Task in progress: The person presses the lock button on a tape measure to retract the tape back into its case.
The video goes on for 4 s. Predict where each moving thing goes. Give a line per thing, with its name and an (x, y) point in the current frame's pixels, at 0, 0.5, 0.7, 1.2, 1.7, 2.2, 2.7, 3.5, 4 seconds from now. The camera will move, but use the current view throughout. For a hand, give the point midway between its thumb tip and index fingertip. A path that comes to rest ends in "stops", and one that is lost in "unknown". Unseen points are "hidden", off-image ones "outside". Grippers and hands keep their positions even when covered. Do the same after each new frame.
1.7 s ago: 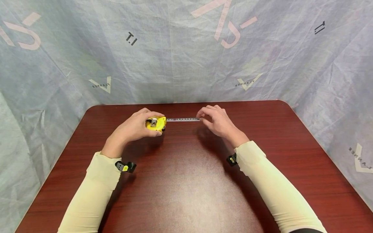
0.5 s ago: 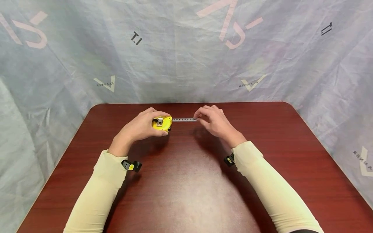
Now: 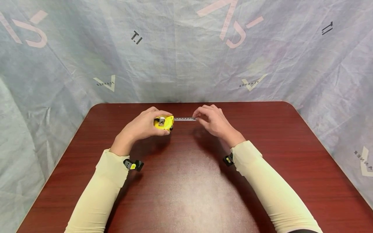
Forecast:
yellow tape measure: (164, 123) (166, 122) (166, 122) (168, 122) (169, 123) (170, 123) stops
right hand: (196, 119) (194, 119) (193, 118) (191, 119) (189, 119) (187, 120) stops

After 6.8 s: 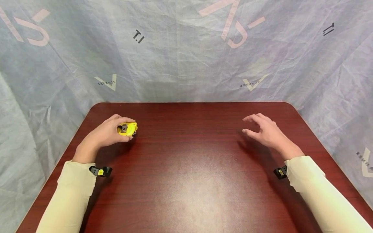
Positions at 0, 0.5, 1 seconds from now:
yellow tape measure: (128, 129) (120, 134) (116, 139)
left hand: (133, 130) (126, 136) (122, 140)
right hand: (244, 126) (251, 127) (258, 127)

